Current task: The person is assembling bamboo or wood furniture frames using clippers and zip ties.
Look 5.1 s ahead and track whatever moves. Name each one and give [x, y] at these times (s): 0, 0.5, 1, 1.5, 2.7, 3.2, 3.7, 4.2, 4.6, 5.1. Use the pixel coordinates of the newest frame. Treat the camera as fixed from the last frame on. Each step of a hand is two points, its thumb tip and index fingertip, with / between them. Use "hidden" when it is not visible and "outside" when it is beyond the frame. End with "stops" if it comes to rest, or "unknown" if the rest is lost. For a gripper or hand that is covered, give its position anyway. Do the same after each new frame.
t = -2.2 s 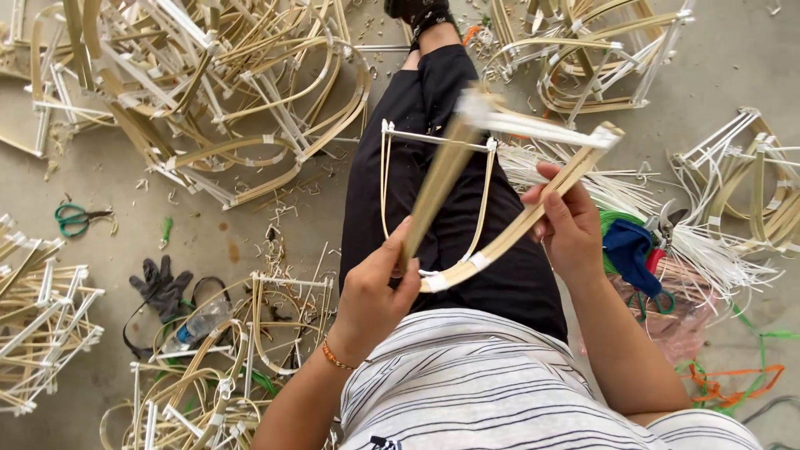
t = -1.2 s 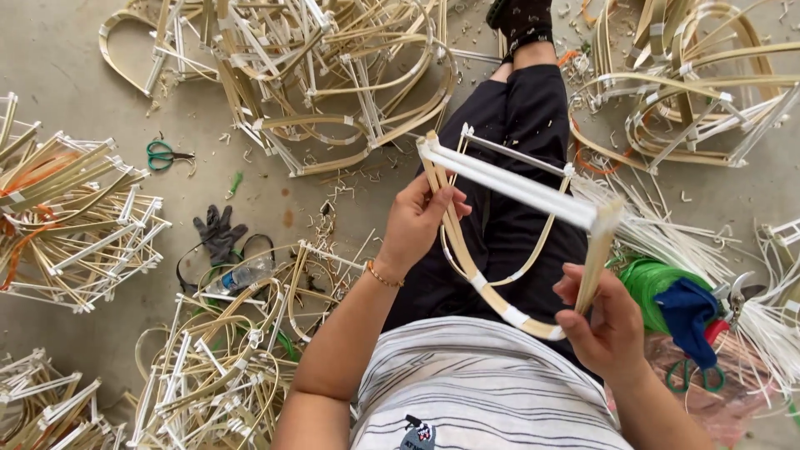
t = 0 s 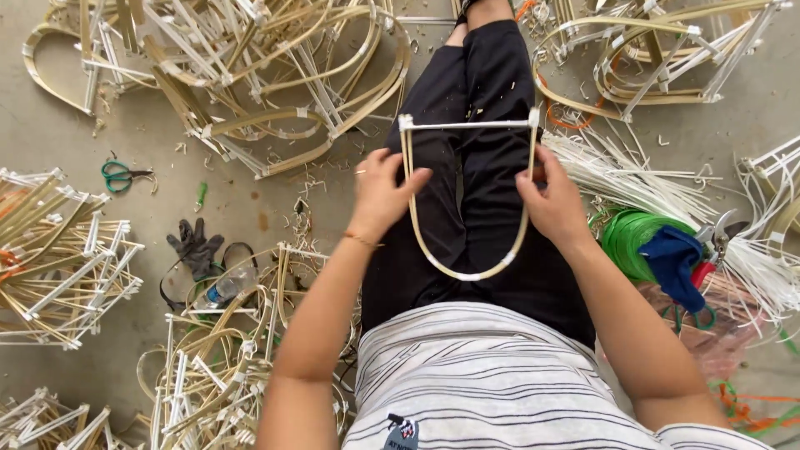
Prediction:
U-shaped bamboo frame with white crossbars: [469, 194] [482, 176] [605, 170] [621, 225] [588, 185] [560, 171] [549, 128] [561, 161] [574, 192] [421, 193]
blue cloth: [675, 262] [675, 262] [675, 262] [675, 262] [554, 164] [529, 178] [542, 195] [523, 209] [546, 164] [671, 222]
left hand: [419, 170]/[397, 153] [437, 153]/[442, 144] [476, 185]/[466, 135] [514, 231]/[521, 204] [513, 249]/[533, 224] [498, 245]/[511, 228] [460, 194]/[473, 172] [508, 232]/[512, 231] [499, 257]/[515, 231] [353, 221]/[353, 194]
right hand: [520, 180]/[535, 147] [540, 240]/[577, 180] [644, 185]/[680, 145] [636, 209]/[658, 181] [558, 167]/[560, 176] [497, 209]/[514, 191] [543, 194]/[533, 196] [519, 206]/[530, 184] [566, 166]/[558, 150] [633, 223]/[622, 221]

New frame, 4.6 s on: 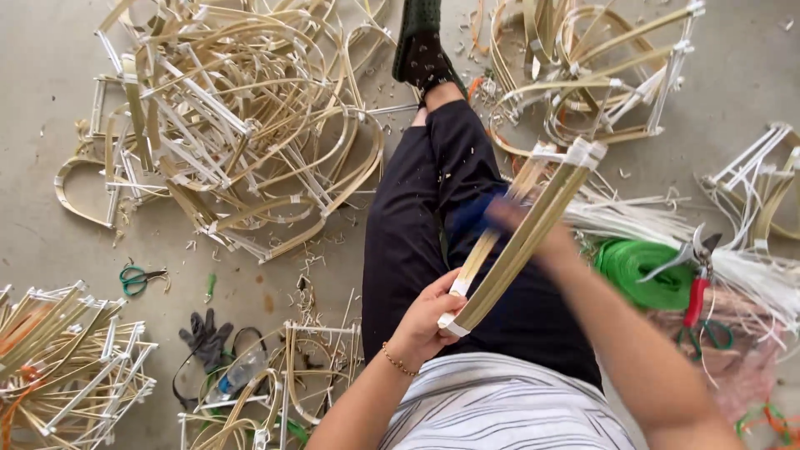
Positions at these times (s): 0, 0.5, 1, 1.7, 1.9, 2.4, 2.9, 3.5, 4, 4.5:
U-shaped bamboo frame with white crossbars: [519, 231] [389, 253] [379, 254] [379, 289] [373, 308] [391, 381] [410, 389] [427, 393] [415, 390] [380, 286]
blue cloth: [475, 215] [613, 243] [725, 310] [649, 313] stops
red-handled pruning shears: [696, 259] [696, 259] [696, 259] [683, 257] [613, 259] [458, 267] [428, 282] [406, 286] [430, 286] [450, 211]
left hand: [464, 301]/[477, 274] [331, 289]/[329, 264] [396, 206]/[382, 186] [418, 225]/[426, 226] [410, 243]/[417, 245] [401, 272]/[413, 253] [412, 276]/[426, 255] [428, 283]/[439, 270] [426, 288]/[438, 273] [353, 242]/[332, 199]
right hand: [506, 210]/[502, 196] [591, 249]/[583, 248] [710, 316]/[713, 318] [669, 283]/[687, 297] [613, 299]/[627, 292] [528, 308]/[525, 281] [509, 344]/[491, 303] [502, 344]/[482, 283] [497, 325]/[484, 292] [461, 269]/[465, 238]

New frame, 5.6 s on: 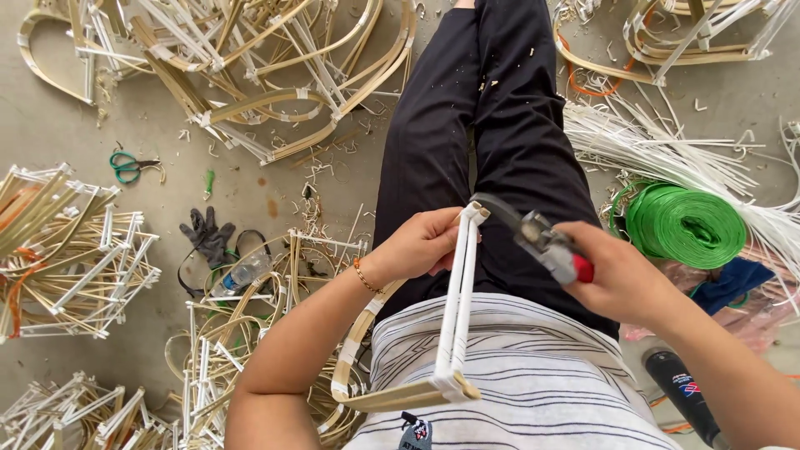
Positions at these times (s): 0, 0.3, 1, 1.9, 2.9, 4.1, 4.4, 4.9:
U-shaped bamboo frame with white crossbars: [419, 319] [405, 237] [196, 78] [219, 25] stops
U-shaped bamboo frame with white crossbars: [625, 44] [625, 44] [625, 44] [662, 10] [441, 105] [375, 103] [385, 144] [456, 93]
red-handled pruning shears: [540, 238] [578, 203] [694, 226] hidden [672, 223] stops
green-handled scissors: hidden hidden hidden hidden hidden [702, 314] [677, 294] [664, 305]
left hand: [468, 226]/[475, 241] [438, 149]/[453, 173] [128, 38]/[158, 24] [445, 146]/[425, 111] [391, 184]/[399, 173] [380, 182]/[395, 160] [413, 172]/[426, 155] [449, 154]/[465, 158]
right hand: [563, 280]/[552, 233] [562, 242]/[577, 212] [671, 234]/[740, 223] [641, 0]/outside [599, 293]/[609, 284] [688, 297]/[697, 298] [674, 297]/[702, 287] [639, 292]/[625, 279]

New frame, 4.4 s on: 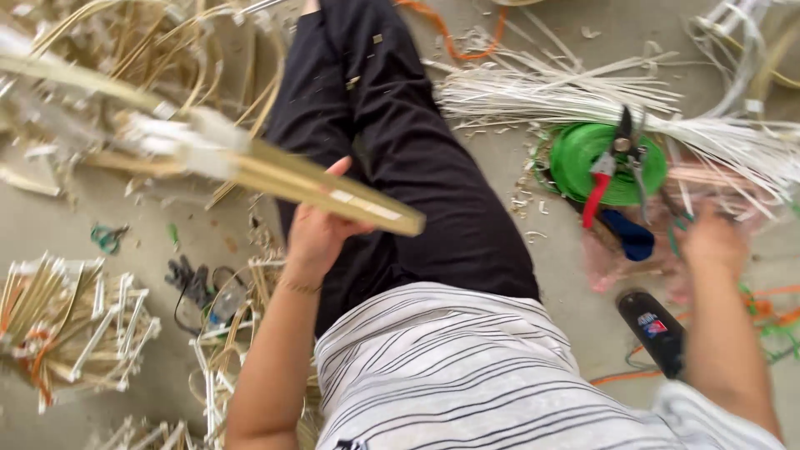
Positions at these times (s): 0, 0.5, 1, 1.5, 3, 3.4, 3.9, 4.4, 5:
U-shaped bamboo frame with white crossbars: [269, 175] [340, 95] [407, 76] [373, 84] [427, 178] [415, 205] [324, 217] [308, 270] [371, 338]
red-handled pruning shears: [619, 156] [619, 156] [619, 156] [619, 156] [619, 156] [619, 156] [660, 133] [648, 154] [478, 225]
green-handled scissors: [679, 225] [634, 249] [447, 235] [526, 196] hidden hidden [548, 180] stops
left hand: [330, 186]/[345, 164] [352, 161]/[373, 159] [369, 178]/[380, 181] [362, 174]/[374, 178] [292, 172]/[278, 148] [289, 170]/[295, 158] [230, 157]/[228, 128] [366, 188]/[385, 178] [396, 229]/[412, 207]
right hand: [676, 228]/[705, 211] [605, 242]/[594, 230] [458, 202]/[423, 245] [522, 185]/[503, 180] [474, 217]/[475, 210] [458, 268]/[466, 255] [603, 163]/[639, 132] [630, 191]/[665, 179] [491, 271]/[489, 255]

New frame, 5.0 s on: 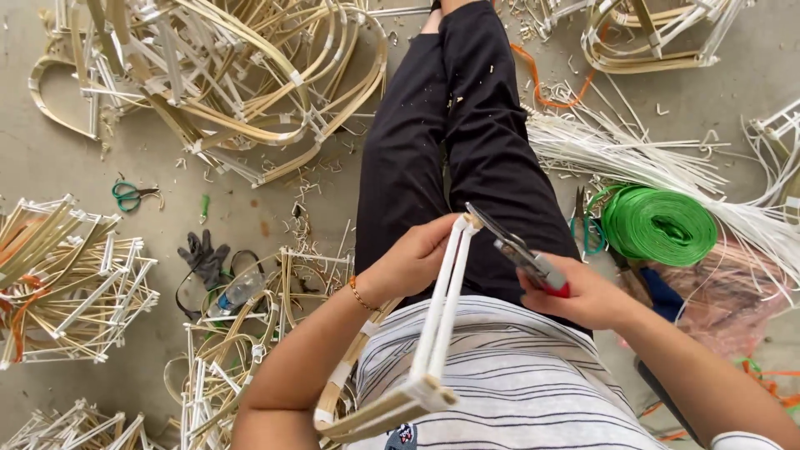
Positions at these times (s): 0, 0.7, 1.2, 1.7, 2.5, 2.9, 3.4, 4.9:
U-shaped bamboo frame with white crossbars: [400, 344] [394, 331] [413, 343] [402, 306] [450, 272] [384, 298] [372, 336] [414, 338]
red-handled pruning shears: [519, 252] [535, 241] [507, 259] [515, 219] [504, 188] [501, 226] [520, 238] [507, 252]
left hand: [462, 237]/[480, 219] [452, 225]/[471, 210] [463, 232]/[473, 228] [446, 210]/[459, 202] [434, 188]/[434, 200] [417, 195]/[441, 193] [439, 226]/[459, 221] [467, 237]/[484, 235]
right hand: [536, 297]/[534, 282] [543, 302]/[529, 245] [525, 309]/[513, 241] [519, 258]/[519, 238] [518, 222]/[523, 182] [559, 259]/[542, 229] [549, 303]/[524, 258] [538, 305]/[515, 238]

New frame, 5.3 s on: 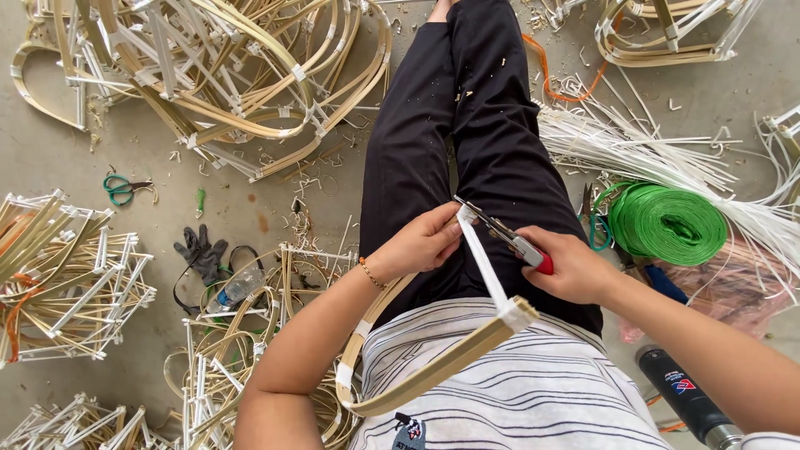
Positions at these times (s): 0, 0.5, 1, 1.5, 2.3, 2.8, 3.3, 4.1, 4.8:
U-shaped bamboo frame with white crossbars: [438, 319] [364, 273] [174, 47] [201, 19] [201, 19] hidden hidden hidden hidden
U-shaped bamboo frame with white crossbars: [669, 27] [669, 27] [669, 27] [669, 27] [596, 124] [580, 188] [555, 140] [470, 200] [479, 215]
red-handled pruning shears: [510, 238] [530, 233] [678, 221] [662, 210] stops
left hand: [463, 225]/[478, 226] [416, 183]/[437, 157] [99, 120]/[70, 127] [432, 156]/[404, 120] [432, 148]/[410, 116] [524, 214]/[522, 186] [481, 252]/[469, 218] [421, 192]/[423, 172] [383, 166]/[387, 161]
right hand: [525, 273]/[514, 237] [553, 234]/[537, 204] [652, 245]/[706, 231] [605, 103]/[631, 67] [625, 131]/[630, 110] [589, 211]/[619, 169] [598, 191]/[586, 157] [532, 284]/[536, 225] [544, 266]/[534, 212]

